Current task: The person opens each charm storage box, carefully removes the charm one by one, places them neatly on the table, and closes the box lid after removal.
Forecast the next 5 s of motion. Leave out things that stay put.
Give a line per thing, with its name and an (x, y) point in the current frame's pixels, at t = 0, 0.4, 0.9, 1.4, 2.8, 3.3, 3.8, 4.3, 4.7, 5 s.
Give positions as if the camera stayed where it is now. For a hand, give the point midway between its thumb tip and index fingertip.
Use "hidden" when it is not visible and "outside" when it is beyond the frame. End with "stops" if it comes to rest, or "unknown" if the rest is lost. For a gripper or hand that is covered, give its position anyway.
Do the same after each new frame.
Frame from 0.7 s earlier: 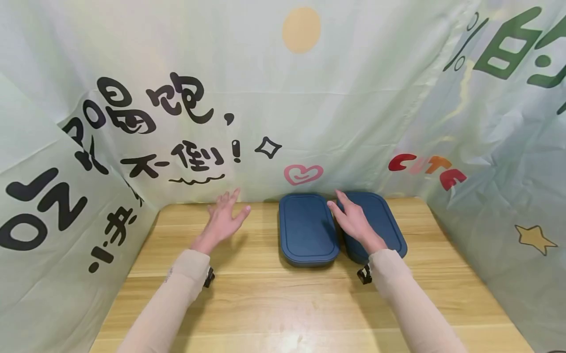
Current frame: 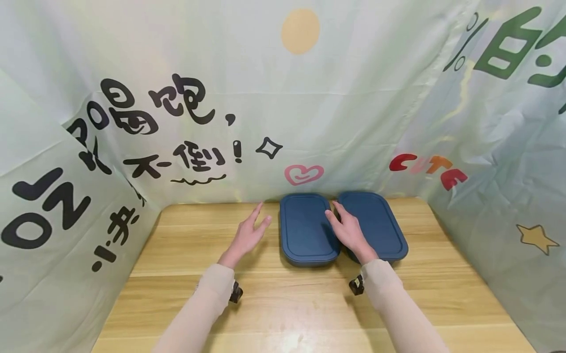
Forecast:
left hand: (270, 208) (281, 215) (291, 220) (290, 225) (288, 223) (287, 223) (287, 223) stops
right hand: (335, 206) (335, 209) (334, 215) (336, 217) (337, 218) (335, 219) (335, 218) (335, 217) (336, 213) (334, 209)

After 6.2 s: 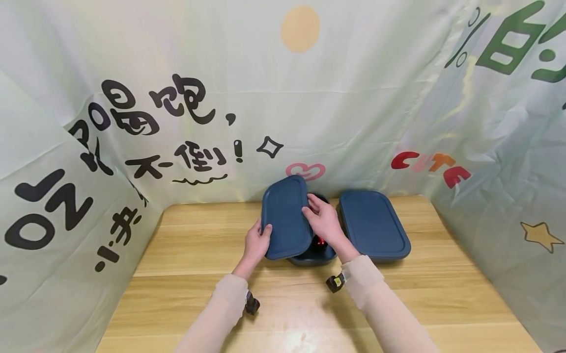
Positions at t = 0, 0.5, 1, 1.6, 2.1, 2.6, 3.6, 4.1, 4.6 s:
blue plastic box lid: (287, 218) (283, 220) (282, 224) (280, 230) (278, 236) (274, 237) (264, 236) (255, 238) (246, 242)
left hand: (270, 221) (270, 224) (272, 219) (278, 200) (280, 192) (278, 190) (266, 197) (251, 201) (234, 211)
right hand: (310, 201) (303, 200) (298, 204) (291, 207) (287, 208) (279, 209) (263, 215) (252, 228) (248, 255)

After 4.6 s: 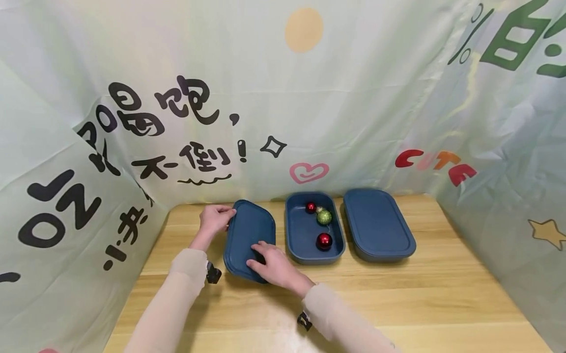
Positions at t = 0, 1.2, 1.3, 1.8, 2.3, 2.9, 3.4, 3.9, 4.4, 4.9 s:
blue plastic box lid: (250, 241) (244, 250) (245, 250) (245, 251) (242, 250) (229, 248) (213, 243) (204, 241) stops
left hand: (238, 210) (231, 231) (231, 232) (245, 244) (243, 248) (230, 245) (214, 241) (204, 239) (201, 236) (201, 235)
right hand: (252, 254) (259, 275) (259, 275) (259, 276) (255, 275) (241, 272) (224, 266) (213, 262) unknown

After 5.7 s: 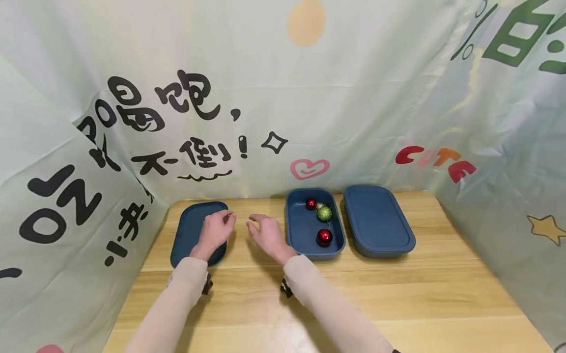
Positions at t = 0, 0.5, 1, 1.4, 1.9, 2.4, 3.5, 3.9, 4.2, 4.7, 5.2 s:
left hand: (238, 214) (269, 208) (301, 211) (322, 213) (340, 217) (343, 220) (348, 229) (355, 225) (360, 224) (363, 227) (365, 232)
right hand: (251, 220) (288, 209) (318, 207) (344, 210) (372, 210) (389, 212) (408, 220) stops

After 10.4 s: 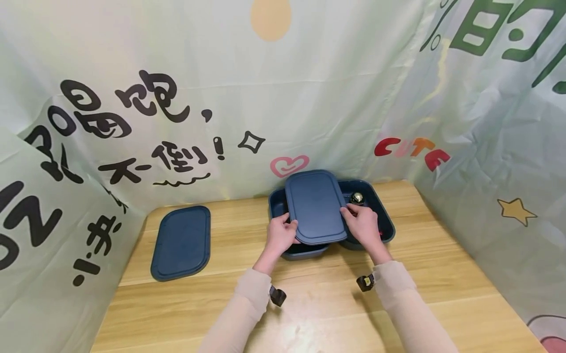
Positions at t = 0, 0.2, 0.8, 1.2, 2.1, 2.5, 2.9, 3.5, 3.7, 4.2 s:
blue plastic box lid: (317, 207) (312, 207) (295, 209) (289, 209) (276, 215) (274, 217) (272, 219) (271, 224) (270, 224) (263, 225)
left hand: (298, 216) (293, 217) (275, 219) (269, 221) (264, 235) (265, 237) (266, 227) (276, 204) (274, 203) (269, 199)
right hand: (350, 206) (345, 206) (327, 208) (319, 208) (296, 207) (291, 207) (286, 210) (282, 212) (280, 212) (267, 211)

